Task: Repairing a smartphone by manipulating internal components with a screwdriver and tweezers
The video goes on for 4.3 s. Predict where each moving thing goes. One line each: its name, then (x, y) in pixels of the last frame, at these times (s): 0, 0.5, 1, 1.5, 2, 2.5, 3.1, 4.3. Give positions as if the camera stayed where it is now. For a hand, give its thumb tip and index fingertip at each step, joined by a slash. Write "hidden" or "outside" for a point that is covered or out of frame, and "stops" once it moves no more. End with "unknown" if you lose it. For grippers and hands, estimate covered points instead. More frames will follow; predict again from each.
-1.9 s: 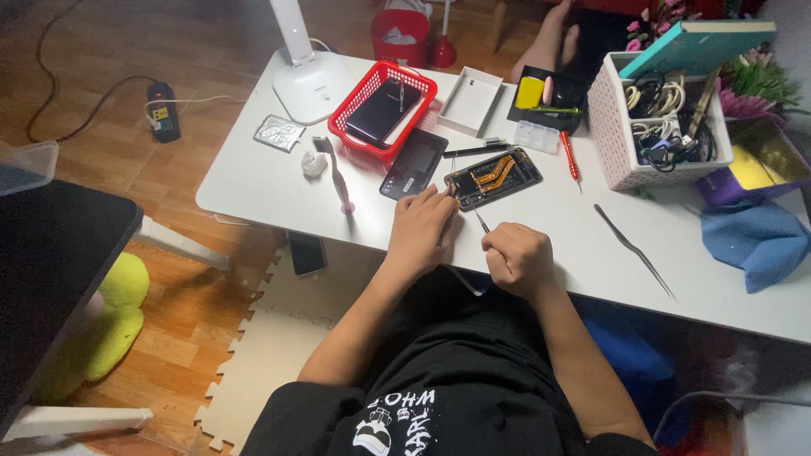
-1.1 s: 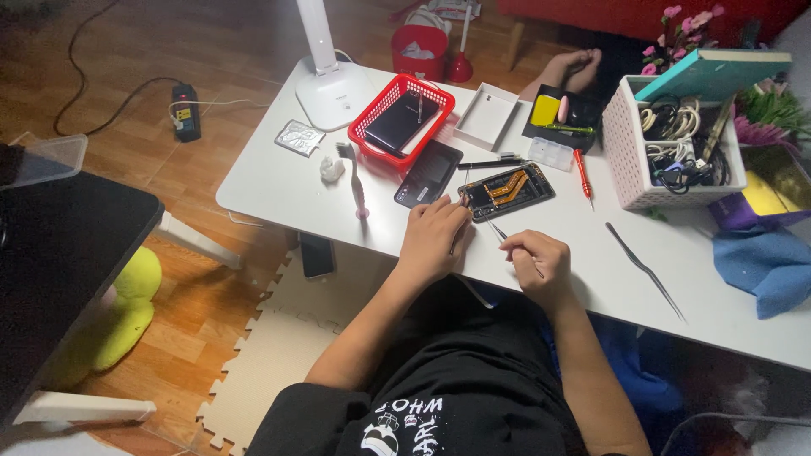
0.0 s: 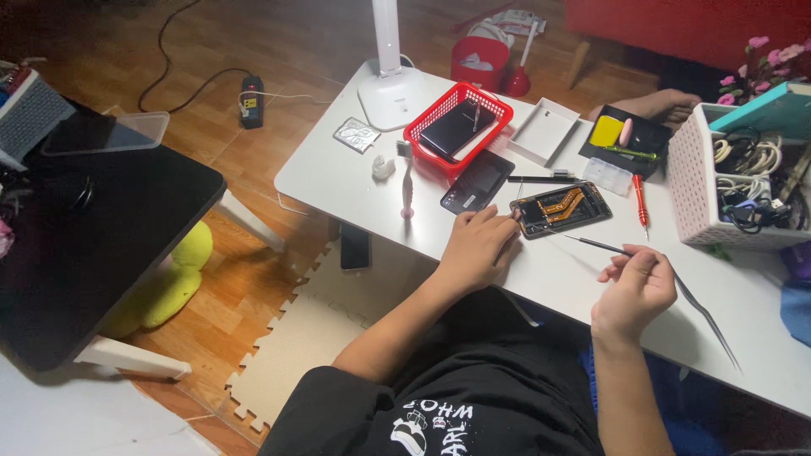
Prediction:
thin black-handled precision screwdriver: (603, 246) (606, 247) (605, 246) (604, 249) (539, 260) (540, 264) (538, 263) (536, 269)
right hand: (648, 252)/(624, 252) (661, 253)/(636, 258) (655, 250)/(629, 252) (652, 251)/(625, 256) (535, 290)/(534, 266) (535, 295)/(534, 266) (529, 296)/(531, 272) (523, 297)/(523, 277)

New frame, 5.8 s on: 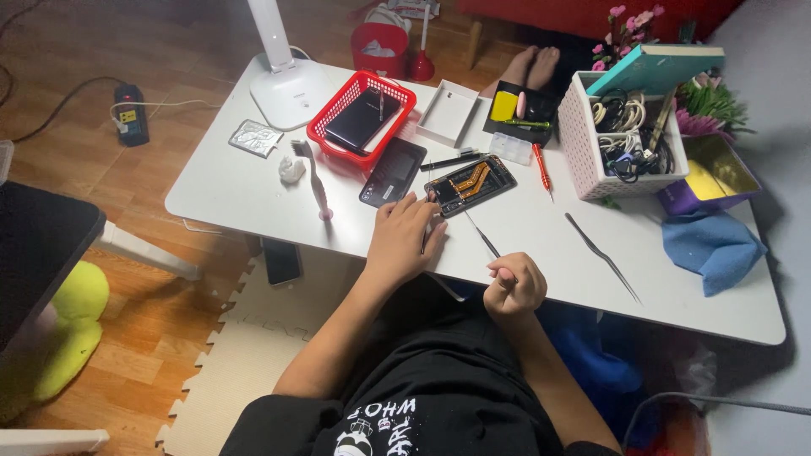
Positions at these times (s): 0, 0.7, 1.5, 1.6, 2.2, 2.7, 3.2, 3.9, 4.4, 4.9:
opened smartphone with orange flex cables: (470, 185) (469, 185) (469, 185) (469, 185) (479, 198) stops
thin black-handled precision screwdriver: (490, 246) (497, 236) (500, 228) (501, 229) (511, 223) (516, 223) (512, 218) (505, 218) (508, 220) (501, 219)
thin black metal-tipped pry tool: (424, 239) (426, 242) (424, 245) (424, 245) (418, 249) (417, 250) (405, 234) (392, 226) (392, 230) (402, 239)
left hand: (443, 229)/(438, 215) (445, 233)/(448, 213) (442, 235)/(447, 216) (444, 234)/(446, 216) (446, 236)/(446, 226) (446, 236)/(444, 235) (426, 222)/(431, 230) (413, 207)/(415, 225) (414, 209)/(413, 234) (428, 219)/(423, 236)
right hand: (501, 275)/(489, 269) (520, 254)/(505, 260) (527, 239)/(506, 250) (531, 241)/(512, 253) (544, 227)/(519, 237) (553, 227)/(528, 223) (563, 228)/(539, 229) (548, 227)/(526, 225) (555, 226)/(533, 227) (541, 231)/(523, 229)

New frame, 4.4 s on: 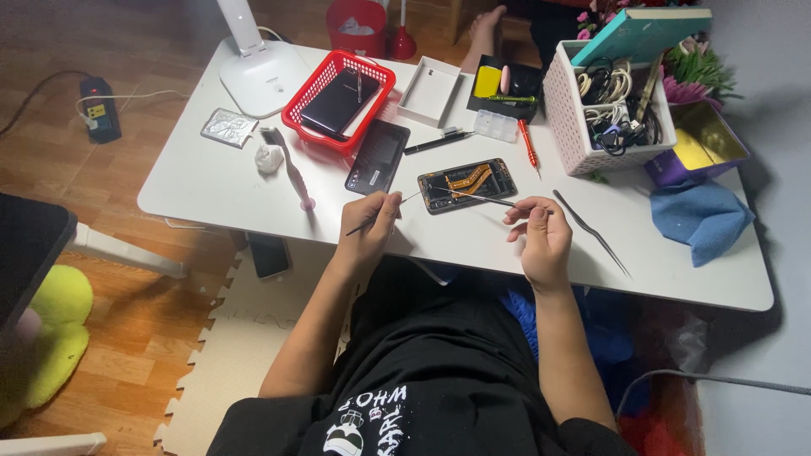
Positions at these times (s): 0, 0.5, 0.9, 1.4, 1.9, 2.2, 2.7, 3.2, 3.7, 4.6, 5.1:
thin black-handled precision screwdriver: (494, 200) (487, 200) (485, 199) (559, 203) (548, 198) (544, 195) (540, 197) (541, 200) (547, 212) (525, 211) (533, 211)
thin black metal-tipped pry tool: (375, 217) (386, 225) (387, 227) (428, 235) (468, 216) (469, 214) (473, 219) (470, 221) (455, 215) (460, 220) (463, 212)
left hand: (397, 195)/(398, 220) (412, 204)/(408, 222) (411, 205)/(411, 221) (461, 223)/(467, 216) (485, 209)/(495, 202) (484, 207)/(494, 196) (487, 210)/(495, 188) (488, 210)/(493, 194) (475, 199)/(483, 200) (483, 207)/(483, 209) (479, 205)/(487, 198)
right hand: (542, 204)/(520, 206) (527, 210)/(509, 209) (528, 211)/(510, 212) (604, 226)/(585, 225) (576, 213)/(556, 217) (576, 215)/(556, 221) (565, 213)/(550, 222) (568, 219)/(552, 227) (582, 230)/(559, 235) (546, 225)/(530, 231) (550, 229)/(539, 209)

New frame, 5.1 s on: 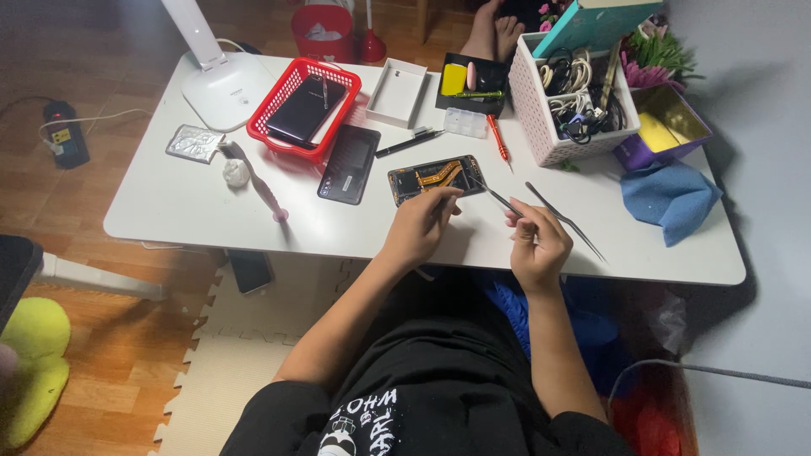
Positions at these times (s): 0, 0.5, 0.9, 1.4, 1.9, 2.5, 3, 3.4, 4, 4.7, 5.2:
thin black-handled precision screwdriver: (506, 204) (528, 211) (529, 211) (536, 212) stops
thin black metal-tipped pry tool: (438, 210) (424, 196) (423, 196) (426, 202) (432, 207) (430, 209) (429, 209) (427, 210) (428, 213) (437, 216) (437, 217)
left hand: (453, 202)/(461, 194) (441, 192)/(448, 199) (442, 190)/(448, 197) (448, 196)/(455, 202) (453, 202)/(458, 209) (452, 201)/(455, 212) (449, 200)/(453, 215) (446, 199)/(447, 216) (448, 199)/(451, 216) (458, 206)/(461, 217) (459, 206)/(462, 217)
right hand: (523, 220)/(513, 201) (568, 222)/(542, 216) (574, 221)/(545, 217) (580, 225)/(553, 220) (581, 225)/(554, 222) (585, 226)/(560, 221) (588, 228)/(561, 222) (590, 227)/(564, 222) (587, 222)/(561, 221) stops

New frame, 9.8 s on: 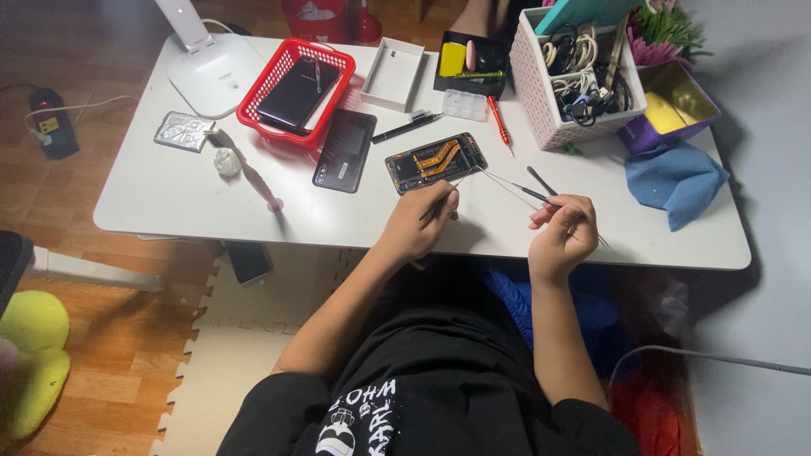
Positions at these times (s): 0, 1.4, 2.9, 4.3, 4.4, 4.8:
thin black-handled precision screwdriver: (536, 195) (531, 149) (524, 195) (535, 202) stops
thin black metal-tipped pry tool: (435, 204) (433, 203) (399, 195) (411, 199) stops
left hand: (456, 194)/(457, 206) (453, 191)/(455, 204) (421, 181)/(422, 211) (434, 189)/(433, 219) stops
right hand: (576, 206)/(551, 204) (564, 128)/(542, 149) (571, 189)/(537, 199) (587, 206)/(553, 206) (589, 206)/(553, 207) (578, 204)/(549, 205)

